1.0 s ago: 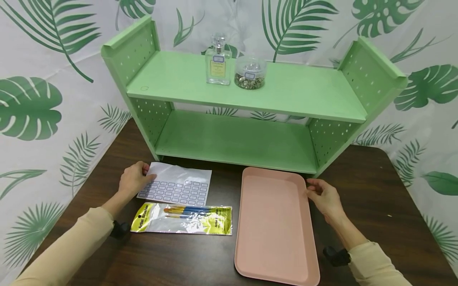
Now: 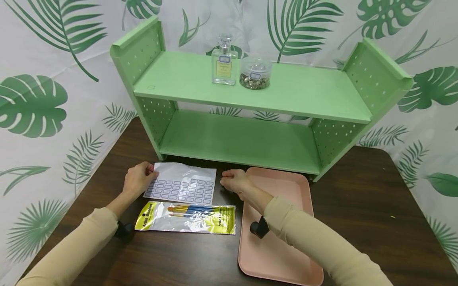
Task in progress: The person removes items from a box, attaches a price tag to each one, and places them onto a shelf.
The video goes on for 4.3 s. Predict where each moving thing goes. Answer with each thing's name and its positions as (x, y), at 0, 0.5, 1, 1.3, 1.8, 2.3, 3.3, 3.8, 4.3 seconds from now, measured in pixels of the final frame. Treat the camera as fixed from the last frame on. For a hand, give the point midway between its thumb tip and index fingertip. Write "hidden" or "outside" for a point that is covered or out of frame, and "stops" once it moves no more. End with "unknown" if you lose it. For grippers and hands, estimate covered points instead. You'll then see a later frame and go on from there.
white sheet of price labels: (181, 183) (182, 183) (182, 183) (183, 182) (188, 174) (198, 183) (203, 185) stops
left hand: (157, 173) (157, 173) (157, 174) (158, 172) (159, 161) (169, 164) (178, 166) (181, 167) (184, 170)
right hand: (224, 177) (220, 178) (219, 178) (218, 178) (226, 170) (225, 162) (215, 180) stops

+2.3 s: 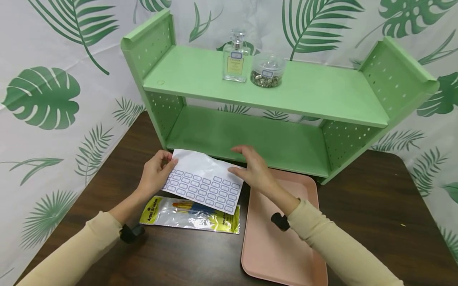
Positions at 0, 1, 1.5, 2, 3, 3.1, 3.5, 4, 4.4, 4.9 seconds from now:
white sheet of price labels: (205, 180) (209, 183) (210, 182) (212, 183) (214, 181) (214, 181) (216, 188) (197, 175) stops
small price tag sticker: hidden hidden hidden hidden (230, 171) (230, 170) (235, 166) (246, 171) (241, 183) (240, 185)
left hand: (176, 160) (185, 162) (188, 164) (190, 167) (198, 174) (199, 174) (192, 173) (172, 161) (171, 162) (194, 167)
right hand: (232, 160) (222, 179) (224, 179) (224, 179) (227, 173) (228, 172) (240, 166) (249, 169) (244, 181) (242, 184)

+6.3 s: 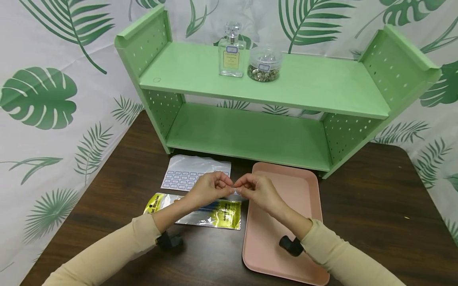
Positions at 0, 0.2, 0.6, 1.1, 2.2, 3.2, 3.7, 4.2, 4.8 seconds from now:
small price tag sticker: (235, 191) (235, 188) (230, 185) (217, 196) (214, 205) stops
left hand: (235, 189) (234, 188) (228, 185) (216, 195) (212, 206) (211, 206) (203, 197) (176, 158) (155, 130)
right hand: (238, 189) (239, 187) (235, 185) (224, 196) (223, 206) stops

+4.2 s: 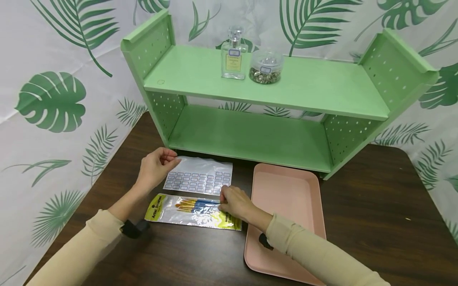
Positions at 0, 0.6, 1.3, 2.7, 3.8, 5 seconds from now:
yellow and clear pack of paintbrushes: (193, 211) (193, 211) (193, 211) (193, 212) (193, 212) (214, 170)
left hand: (179, 158) (159, 131) (160, 121) stops
right hand: (223, 204) (223, 205) (222, 205) (221, 206) (222, 206) (241, 170)

